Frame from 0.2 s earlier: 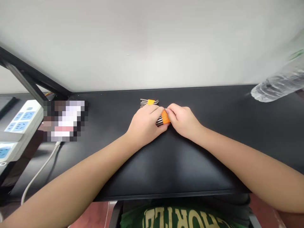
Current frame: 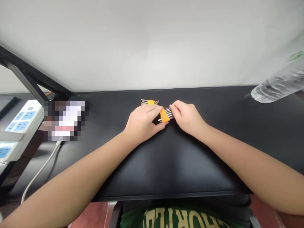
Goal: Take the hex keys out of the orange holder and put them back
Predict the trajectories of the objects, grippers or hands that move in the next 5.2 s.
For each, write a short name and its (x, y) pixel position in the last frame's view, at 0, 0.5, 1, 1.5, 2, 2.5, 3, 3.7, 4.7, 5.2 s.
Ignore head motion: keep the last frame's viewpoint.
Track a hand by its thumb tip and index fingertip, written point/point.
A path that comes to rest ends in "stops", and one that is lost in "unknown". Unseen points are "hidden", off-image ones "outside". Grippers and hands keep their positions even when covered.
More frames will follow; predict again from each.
largest silver hex key: hidden hidden (200, 108) (182, 124) (174, 121) (169, 126) stops
large silver hex key: hidden hidden (176, 114) (176, 114) (176, 114) hidden hidden (175, 114) (170, 118) (168, 121)
left hand: (165, 120)/(164, 112) (159, 119)/(159, 106) (160, 120)/(159, 108) (162, 122)/(162, 108) (164, 123)/(164, 108) (166, 125)/(165, 115) (165, 123)/(162, 114) (161, 123)/(159, 116) (159, 121)/(161, 111) (161, 123)/(162, 115)
right hand: (171, 106)/(176, 115) (181, 101)/(185, 101) (207, 111)/(204, 108) (193, 127)/(195, 126) (183, 123)/(185, 127) (175, 124)/(173, 127) (171, 123)/(172, 122) (179, 114)/(178, 114) (180, 119)/(180, 124) (176, 120)/(174, 125)

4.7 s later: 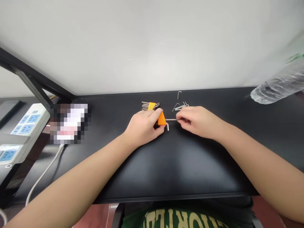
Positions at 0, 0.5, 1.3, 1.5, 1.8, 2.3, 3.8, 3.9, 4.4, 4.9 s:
large silver hex key: (172, 120) (170, 123) (167, 123) hidden hidden hidden hidden hidden hidden hidden
medium silver hex key: (181, 108) (181, 108) (181, 108) (181, 109) (181, 110) (172, 117) (172, 117) (172, 117) (170, 121) hidden
right hand: (182, 120)/(182, 125) (178, 121)/(175, 127) (164, 124)/(167, 123) (178, 114)/(176, 115) (191, 109)/(189, 112) (183, 118)/(184, 122) (174, 113)/(178, 115) (174, 113)/(178, 115) (167, 117)/(171, 121) (178, 111)/(180, 114)

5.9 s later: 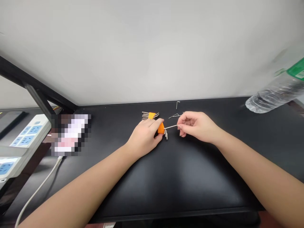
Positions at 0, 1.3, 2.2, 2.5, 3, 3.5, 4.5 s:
orange hex key holder: (161, 129) (166, 134) (162, 130) stops
largest silver hex key: (166, 135) (172, 140) (168, 137) (169, 137) (169, 138) (169, 137) (170, 140)
small silver hex key: hidden (180, 115) (173, 130) (170, 130) (170, 129) (169, 126) (167, 131)
left hand: (158, 132)/(163, 122) (164, 135)/(168, 127) (160, 133)/(165, 123) (162, 133)/(166, 124) (162, 134)/(167, 126) (162, 133)/(165, 124) (163, 135)/(168, 125)
right hand: (179, 128)/(180, 128) (168, 127)/(172, 129) (182, 135)/(182, 136) (177, 135)/(177, 135) (178, 128)/(175, 134) (169, 123)/(168, 126) (165, 129)/(171, 131)

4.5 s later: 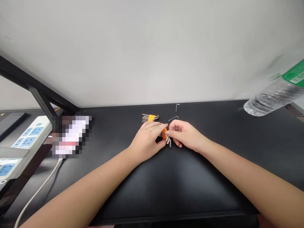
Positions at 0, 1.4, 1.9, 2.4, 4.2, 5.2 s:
thin silver hex key: (173, 118) (170, 131) (171, 132) (171, 132) hidden hidden
tiny silver hex key: (177, 107) (177, 107) (177, 107) (177, 107) (176, 108) (169, 129)
right hand: (165, 131)/(172, 134) (178, 134)/(177, 136) (180, 133)/(181, 138) (178, 133)/(178, 138) (182, 107)/(180, 110) (175, 130)/(174, 135)

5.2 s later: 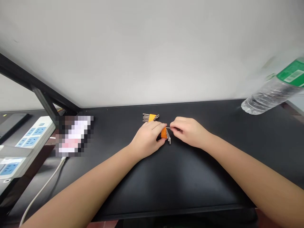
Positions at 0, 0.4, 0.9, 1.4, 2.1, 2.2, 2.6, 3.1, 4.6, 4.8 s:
orange hex key holder: (164, 133) (166, 133) (165, 133) (166, 133) (165, 134) (165, 134) (167, 137) (168, 137) (167, 135) (166, 134)
largest silver hex key: (170, 140) (171, 140) (171, 140) (172, 140) (171, 141) (171, 141) (173, 145) (172, 147) (173, 143) (173, 142)
left hand: (163, 136)/(167, 127) (164, 136)/(168, 130) (163, 136)/(168, 127) (164, 135)/(168, 128) (164, 137)/(168, 131) (164, 137)/(169, 130) (166, 140)/(170, 135) (167, 144)/(173, 133) (165, 138)/(171, 128) (165, 137)/(170, 128)
right hand: (174, 128)/(174, 133) (167, 126)/(170, 127) (168, 125)/(172, 126) (170, 124)/(171, 126) (171, 129)/(166, 130) (172, 129)/(168, 130) (175, 133)/(169, 134) (174, 130)/(172, 129) (172, 124)/(176, 130) (172, 124)/(175, 129)

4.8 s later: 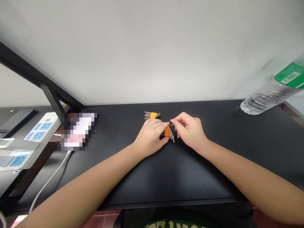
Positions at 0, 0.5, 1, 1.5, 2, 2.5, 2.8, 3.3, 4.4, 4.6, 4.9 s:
orange hex key holder: (167, 131) (168, 133) (167, 131) (169, 133) (168, 131) (163, 126) (162, 126) (164, 129) (166, 132) (164, 130) (164, 134)
largest silver hex key: (173, 139) (174, 140) (172, 137) (172, 139) (172, 137) (166, 134) (166, 135) (168, 137) (170, 140) stops
tiny silver hex key: (171, 124) (171, 125) (171, 126) (172, 126) (172, 126) (176, 127) (178, 128) (182, 129) (182, 129) (182, 129) (185, 134)
left hand: (166, 134)/(171, 125) (169, 137)/(174, 128) (166, 133)/(170, 124) (167, 133)/(171, 125) (165, 132)/(169, 124) (161, 131)/(166, 119) (162, 131)/(166, 119) (163, 132)/(168, 122) (165, 138)/(172, 127) (164, 136)/(170, 122) (164, 136)/(175, 127)
right hand: (173, 121)/(175, 126) (174, 125)/(173, 129) (171, 129)/(170, 132) (174, 132)/(173, 133) (177, 128)/(176, 129) (179, 124)/(178, 129) (178, 126)/(177, 131) (181, 121)/(176, 124) (173, 126)/(169, 124) (179, 122)/(178, 119) (186, 127)/(186, 128)

